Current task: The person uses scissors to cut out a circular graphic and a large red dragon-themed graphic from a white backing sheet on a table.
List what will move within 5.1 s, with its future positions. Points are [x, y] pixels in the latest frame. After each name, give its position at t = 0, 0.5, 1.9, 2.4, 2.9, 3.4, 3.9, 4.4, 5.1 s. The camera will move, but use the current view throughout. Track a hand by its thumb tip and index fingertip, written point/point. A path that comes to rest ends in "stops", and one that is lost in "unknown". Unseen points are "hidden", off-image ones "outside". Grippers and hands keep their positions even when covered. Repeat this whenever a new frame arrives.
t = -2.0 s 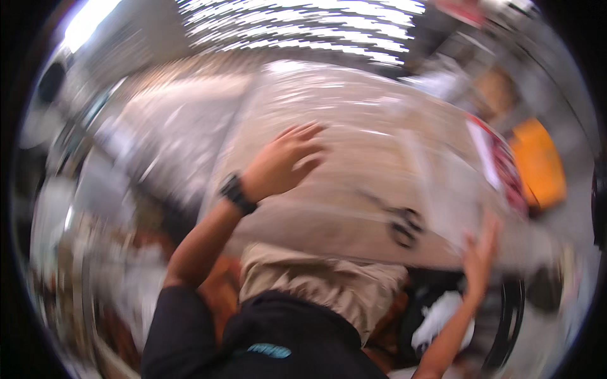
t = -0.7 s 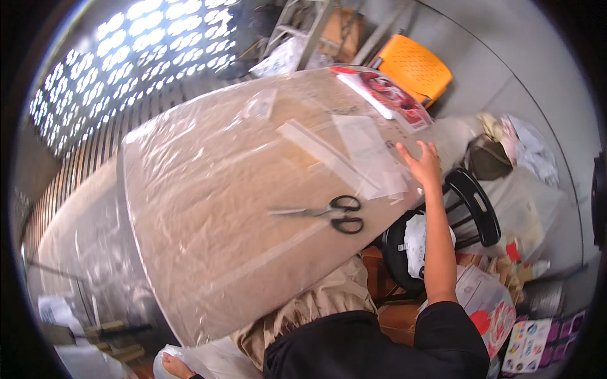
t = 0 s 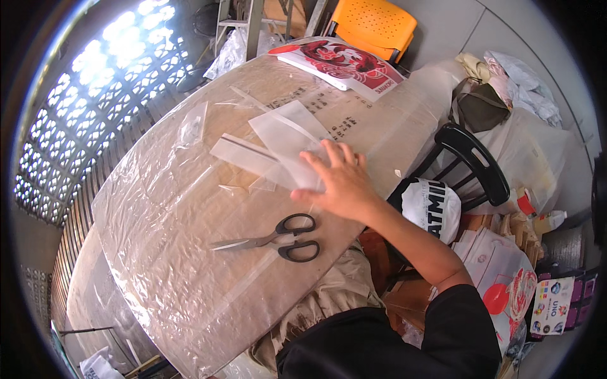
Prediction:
translucent film offcuts: [282, 149] [328, 89] outside hidden hidden hidden hidden hidden hidden
tiny white film scraps: [368, 196] [368, 196] [368, 196] [368, 196] [368, 196] [373, 195] [293, 315] [316, 362] hidden
left hand: [172, 340]/[175, 336] [171, 363]/[168, 359] outside [237, 378]/[229, 373] [351, 316]/[352, 312] [335, 323]/[335, 320] [284, 320]/[288, 307] [308, 361]/[312, 368] [229, 366]/[225, 365]
right hand: [294, 199]/[306, 153] [322, 101]/[327, 105] outside outside/[368, 378] [394, 186]/[396, 182] [373, 192]/[377, 189] [319, 332]/[314, 324] [338, 345]/[335, 341] [330, 297]/[330, 296]

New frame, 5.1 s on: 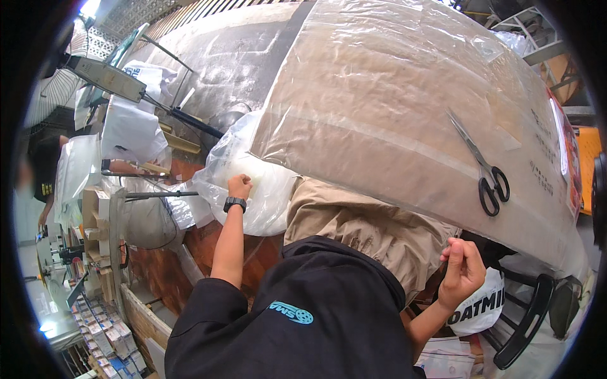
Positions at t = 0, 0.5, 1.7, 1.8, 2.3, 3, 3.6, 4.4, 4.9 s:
left hand: [249, 183]/[248, 178] [248, 175]/[244, 172] [298, 231]/[292, 222] [302, 232]/[295, 225] [248, 187]/[237, 172] unknown
right hand: [457, 242]/[452, 242] [436, 245]/[435, 243] [459, 228]/[453, 227] [460, 229]/[455, 228] [456, 230]/[453, 231] unknown

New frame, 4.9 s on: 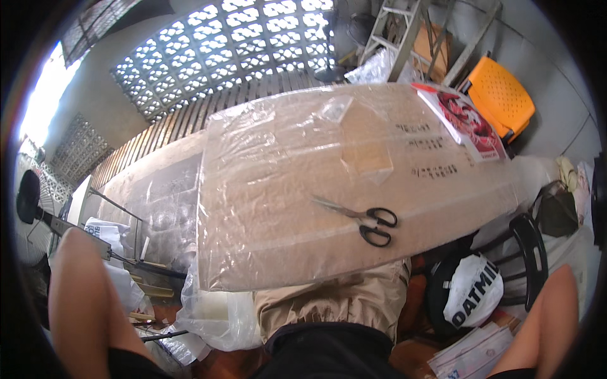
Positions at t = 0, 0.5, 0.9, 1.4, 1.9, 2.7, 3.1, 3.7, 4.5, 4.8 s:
red koi graphic transfer sheet: [479, 358] [479, 358] [479, 358] outside [502, 91] [276, 100] [276, 102] [242, 142] [240, 167] [276, 169]
folded black shirt: hidden hidden hidden hidden hidden outside outside [577, 228] [465, 114] [465, 114]
left hand: [206, 184]/[222, 165] [208, 184]/[223, 172] [259, 114]/[271, 109] [316, 192]/[313, 192] [321, 165]/[343, 144] [260, 116]/[269, 106] [248, 117]/[255, 108] [212, 149]/[229, 142] [198, 165]/[216, 158] [226, 140]/[235, 148]
right hand: [316, 248]/[322, 226] [397, 301]/[398, 271] unknown

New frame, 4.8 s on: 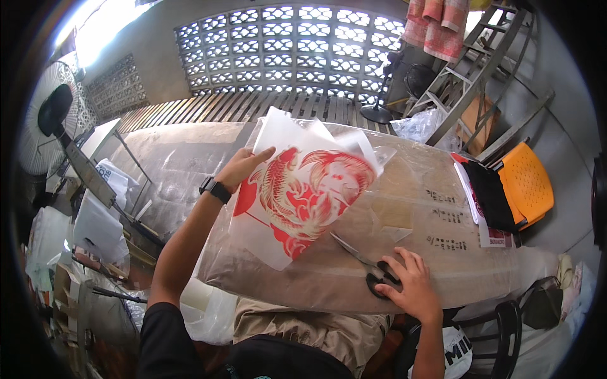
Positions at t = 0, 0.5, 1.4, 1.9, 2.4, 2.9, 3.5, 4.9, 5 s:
black-handled scissors: [371, 267] [382, 285] [370, 340] [374, 323] [363, 321] [356, 316] [344, 342] [319, 331] [319, 329]
red koi graphic transfer sheet: [302, 189] [386, 169] [318, 228] [313, 219] [307, 214] [297, 219] [286, 223] [283, 234] [284, 233]
left hand: [272, 149]/[276, 159] [414, 130]/[412, 101] [249, 163]/[240, 142] [310, 280]/[327, 245] [303, 285]/[311, 270] unknown
right hand: [382, 284]/[392, 258] [381, 305]/[395, 291] [369, 351]/[375, 330] [363, 330]/[373, 318] [352, 337]/[368, 311] [351, 340]/[363, 315] [344, 371]/[331, 351] [303, 350]/[313, 335] [304, 350]/[314, 336]

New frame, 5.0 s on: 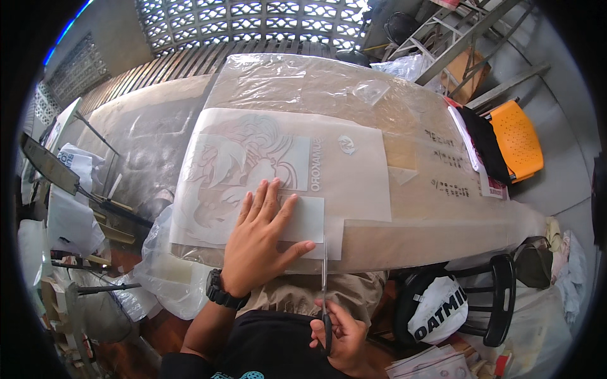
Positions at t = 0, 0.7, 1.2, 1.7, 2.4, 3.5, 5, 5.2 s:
black-handled scissors: [324, 296] [326, 294] [328, 282] [328, 269] [328, 246] [327, 204] [368, 182] [424, 183]
red koi graphic transfer sheet: [267, 182] [266, 182] [264, 180] [263, 179] [262, 177] [261, 171] [253, 181] [257, 168]
film piece with circular logo: hidden hidden hidden hidden hidden hidden [377, 150] [382, 201]
left hand: [312, 245]/[291, 195] [317, 254]/[290, 194] [319, 256]/[290, 194] unknown
right hand: [310, 323]/[317, 302] [311, 322]/[329, 291] [313, 307]/[329, 280] [314, 294]/[329, 269] [315, 265]/[327, 247] [316, 215]/[327, 205] [392, 197]/[388, 174] [434, 203]/[432, 183]

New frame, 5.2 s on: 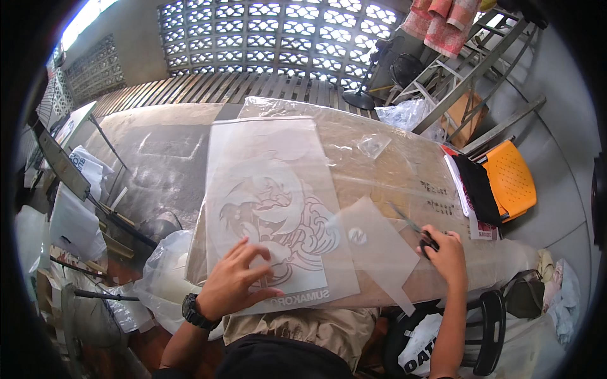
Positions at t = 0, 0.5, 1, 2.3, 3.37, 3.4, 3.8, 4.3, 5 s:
black-handled scissors: [416, 230] [385, 267] [340, 332] [317, 334] [321, 312] [321, 310] [324, 292] [324, 275] [324, 241]
red koi graphic transfer sheet: [270, 213] [259, 194] [255, 198] hidden [260, 210] [260, 210] [259, 208] [260, 208] [262, 201]
film piece with circular logo: [377, 246] [381, 257] [417, 254] stops
left hand: [280, 298]/[279, 273] [266, 281]/[266, 248] [293, 295]/[292, 265] unknown
right hand: [424, 248]/[423, 230] [403, 285]/[399, 263] [336, 352]/[333, 332] [305, 351]/[306, 337] [308, 330]/[322, 303] [309, 328]/[322, 302] [311, 306]/[324, 284] [313, 284]/[324, 267] [313, 247]/[324, 234]

